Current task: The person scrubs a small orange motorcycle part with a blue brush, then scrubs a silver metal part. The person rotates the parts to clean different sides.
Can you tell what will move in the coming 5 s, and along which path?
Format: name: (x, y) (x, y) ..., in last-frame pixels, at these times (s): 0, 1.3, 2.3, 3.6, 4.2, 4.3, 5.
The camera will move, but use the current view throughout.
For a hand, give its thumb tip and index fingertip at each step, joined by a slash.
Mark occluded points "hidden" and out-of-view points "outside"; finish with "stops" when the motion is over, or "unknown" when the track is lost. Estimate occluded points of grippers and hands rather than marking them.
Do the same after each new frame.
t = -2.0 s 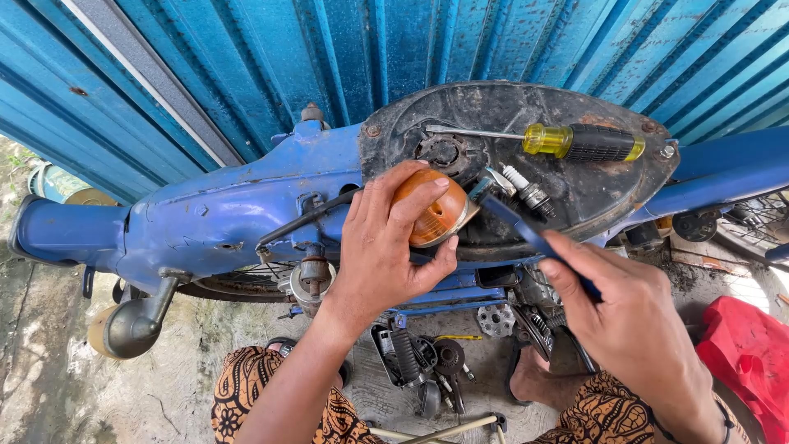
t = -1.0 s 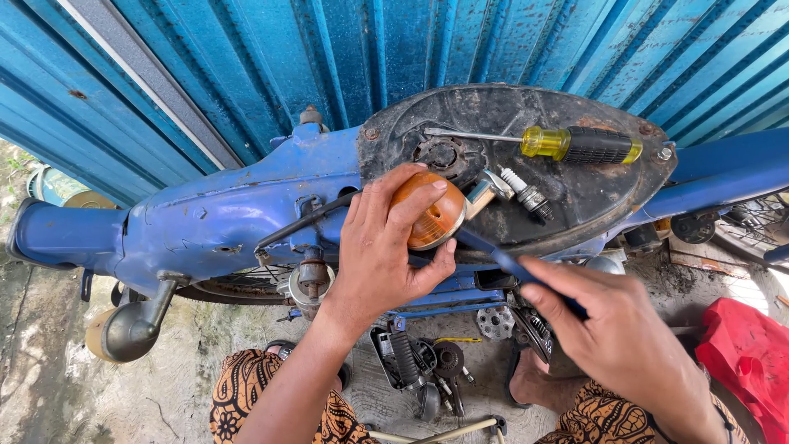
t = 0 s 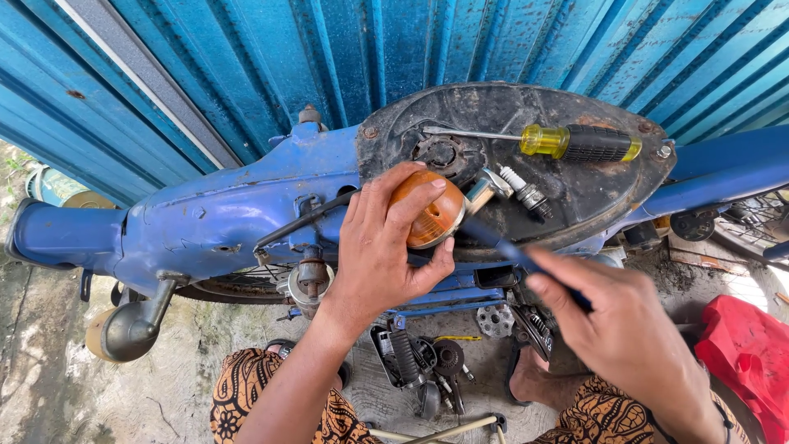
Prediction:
blue brush: (523, 260) (535, 238) (521, 259) (535, 238) (533, 236) (510, 265) (523, 251)
right hand: (535, 288)/(526, 250) (547, 269)/(545, 232) (533, 288)/(524, 254) (562, 288)/(551, 229) (555, 285)/(550, 228) (536, 303)/(515, 251) (550, 294)/(535, 242)

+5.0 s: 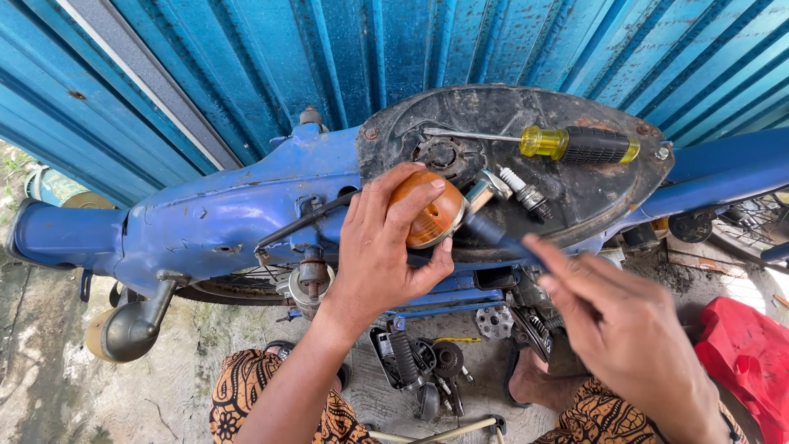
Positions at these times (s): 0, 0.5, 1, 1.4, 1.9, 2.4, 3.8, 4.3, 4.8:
blue brush: (523, 252) (517, 254) (533, 238) (530, 243) (525, 247) (521, 249) (511, 265) (534, 235) (511, 263)
right hand: (550, 294)/(535, 242) (539, 295)/(527, 246) (553, 273)/(545, 223) (548, 285)/(542, 236) (548, 284)/(539, 235) (540, 288)/(532, 240) (529, 296)/(514, 245) (553, 268)/(545, 223) (528, 295)/(515, 244)

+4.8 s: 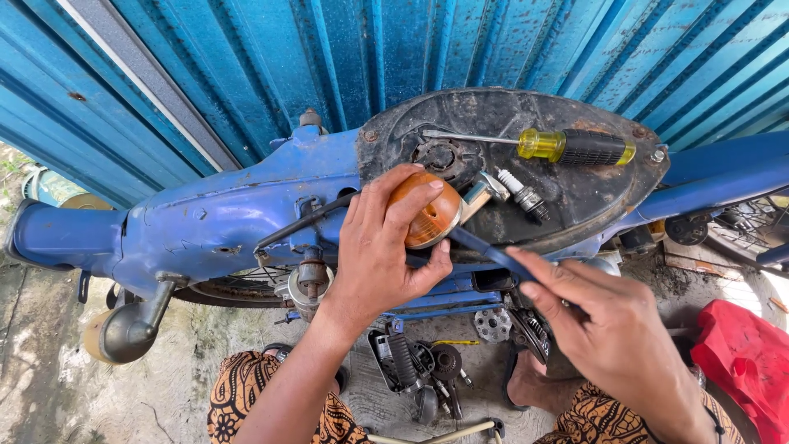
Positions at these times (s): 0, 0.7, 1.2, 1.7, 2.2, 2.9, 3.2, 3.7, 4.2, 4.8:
blue brush: (508, 264) (510, 262) (530, 236) (519, 253) (509, 265) (513, 254) (511, 257) (523, 247) (536, 232) (492, 325)
right hand: (526, 296)/(512, 245) (526, 293)/(512, 247) (550, 266)/(541, 224) (536, 282)/(522, 236) (524, 300)/(512, 248) (536, 288)/(526, 245) (532, 289)/(522, 246) (539, 282)/(529, 236) (553, 264)/(548, 222) (479, 335)/(493, 326)

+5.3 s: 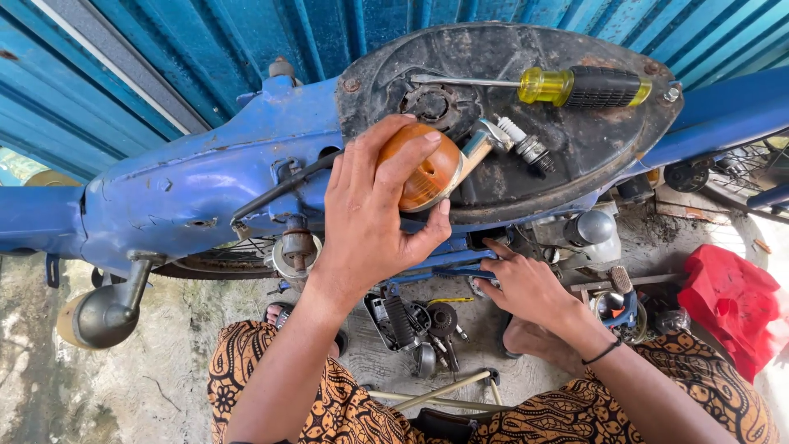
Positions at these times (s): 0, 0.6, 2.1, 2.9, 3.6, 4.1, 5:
orange turn signal with chrome stem: (427, 168) (426, 167) (427, 168) (429, 168) (428, 167) (432, 172) (416, 151)
blue brush: (471, 273) (472, 329) (550, 194) (542, 219) (544, 206) (517, 244) (484, 278)
left hand: (445, 197)/(433, 140) (448, 195)/(433, 141) (453, 195)/(433, 140) (457, 193)/(434, 141) (457, 193)/(436, 140) (470, 183)/(487, 181) (452, 181)/(467, 166)
right hand: (476, 282)/(484, 271) (480, 341)/(488, 331) (568, 226)/(561, 195) (557, 246)/(538, 225) (560, 239)/(545, 209) (532, 268)/(498, 250) (511, 237)/(468, 237)

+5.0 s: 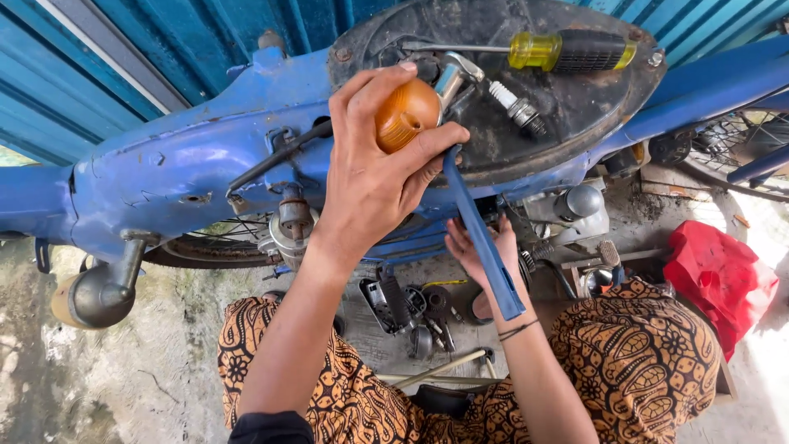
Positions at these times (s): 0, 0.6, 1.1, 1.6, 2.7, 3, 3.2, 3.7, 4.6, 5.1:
blue brush: (481, 237) (484, 237) (489, 234) (488, 238) (485, 238) (487, 233) (483, 235) (543, 224) (521, 144) (509, 183)
black smartphone: (478, 217) (484, 219) (623, 309) hidden (481, 216) stops
left hand: (448, 144)/(463, 125) (449, 147)/(463, 126) (455, 148)/(464, 125) (457, 150)/(465, 126) (454, 147)/(466, 124) (452, 143)/(464, 121) (453, 143)/(464, 122) (474, 135)/(482, 133) (438, 145)/(439, 82) (424, 115)/(432, 83)
right hand: (503, 214)/(462, 214) (507, 220)/(474, 210) (652, 369)/(579, 298) unknown

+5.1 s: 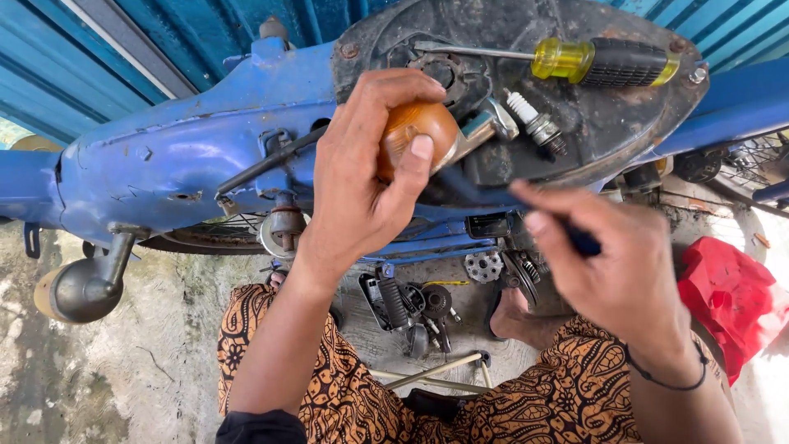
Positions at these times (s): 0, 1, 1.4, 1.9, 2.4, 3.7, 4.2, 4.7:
blue brush: (518, 207) (533, 198) (521, 201) (513, 214) (551, 180) (514, 211) (560, 175) (506, 208)
right hand: (527, 223)/(517, 198) (542, 211)/(546, 191) (534, 211)/(537, 198) (529, 220)/(534, 210) (545, 198)/(554, 181) (521, 223)/(525, 206) (553, 194)/(562, 177) (511, 221)/(522, 209)

